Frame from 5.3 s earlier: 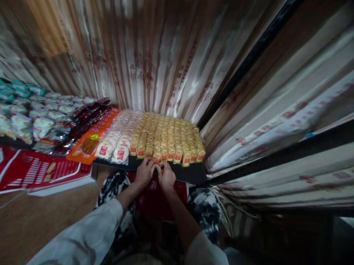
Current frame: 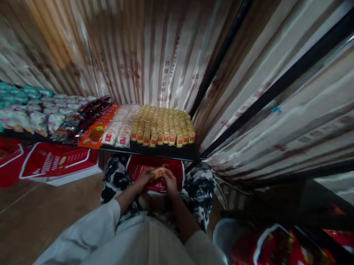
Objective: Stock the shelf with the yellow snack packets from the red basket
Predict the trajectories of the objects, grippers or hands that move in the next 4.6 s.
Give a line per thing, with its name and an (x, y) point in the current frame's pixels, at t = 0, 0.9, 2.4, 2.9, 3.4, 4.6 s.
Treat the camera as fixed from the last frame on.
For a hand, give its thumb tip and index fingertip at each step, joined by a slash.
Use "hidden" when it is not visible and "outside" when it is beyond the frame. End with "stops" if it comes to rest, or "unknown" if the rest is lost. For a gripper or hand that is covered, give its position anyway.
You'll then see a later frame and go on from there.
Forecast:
yellow snack packet with red label: (158, 173) (160, 162) (161, 141) stops
right hand: (162, 171)/(163, 169) (166, 165)/(169, 159) (162, 143)/(165, 140) (161, 143)/(161, 142) (155, 142)/(160, 140) (157, 142)/(157, 142)

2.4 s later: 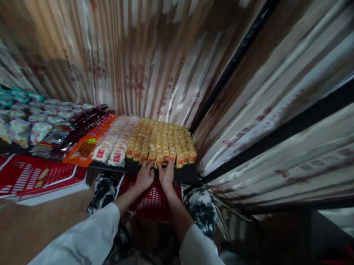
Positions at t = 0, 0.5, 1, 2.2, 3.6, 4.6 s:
left hand: (152, 171)/(156, 162) (151, 173)/(155, 163) (149, 165)/(152, 166) (138, 170)/(144, 162) (154, 173)/(160, 163) (153, 172)/(160, 164)
right hand: (160, 163)/(164, 159) (159, 163)/(159, 161) (152, 162)/(157, 159) (155, 162)/(154, 161) (138, 135)/(139, 129) (131, 142)/(128, 136)

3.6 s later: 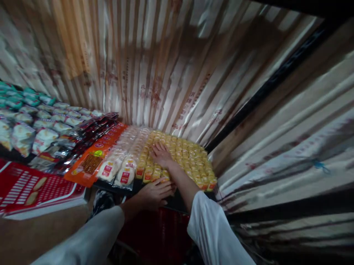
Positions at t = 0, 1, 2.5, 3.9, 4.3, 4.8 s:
left hand: (168, 203)/(176, 191) (167, 203)/(175, 192) (168, 202)/(176, 191) (179, 188)/(187, 178) (189, 161)/(189, 153) (191, 165)/(191, 159)
right hand: (150, 152)/(151, 144) (142, 160)/(139, 151) (160, 153)/(164, 147) (195, 184)/(210, 183) (183, 181)/(205, 180) (182, 181)/(202, 180)

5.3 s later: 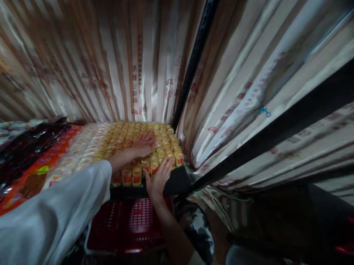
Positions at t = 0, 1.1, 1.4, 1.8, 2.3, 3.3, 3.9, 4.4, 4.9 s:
left hand: (157, 143)/(158, 136) (161, 147)/(160, 141) (160, 140)/(156, 134) (159, 141)/(156, 135) (161, 136)/(158, 130) (168, 143)/(168, 138) (142, 192)/(150, 186) (144, 176)/(149, 170) (142, 167)/(145, 163)
right hand: (144, 167)/(167, 159) (145, 168)/(167, 159) (145, 168)/(167, 159) (145, 168)/(167, 159) (145, 168)/(167, 159) (147, 170)/(167, 160) (154, 171)/(166, 161) (157, 177)/(161, 172) (156, 177)/(159, 173)

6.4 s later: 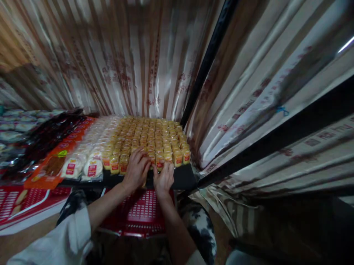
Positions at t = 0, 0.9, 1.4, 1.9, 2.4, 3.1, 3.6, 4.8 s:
left hand: (149, 163)/(152, 162) (144, 181)/(150, 172) (143, 185)/(150, 175) (144, 180)/(152, 173) (152, 163)/(152, 149) (150, 162)/(152, 150) (144, 173)/(146, 165) (150, 155)/(153, 149)

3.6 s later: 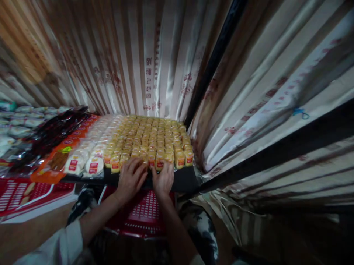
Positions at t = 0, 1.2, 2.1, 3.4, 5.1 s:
left hand: (144, 173)/(146, 165) (150, 155)/(154, 149) (161, 153)/(162, 146) (179, 166)/(179, 163) (195, 147)/(191, 145)
right hand: (154, 165)/(160, 162) (157, 165)/(160, 161) (158, 168)/(160, 162) (184, 171)/(184, 160) (183, 169)/(188, 157)

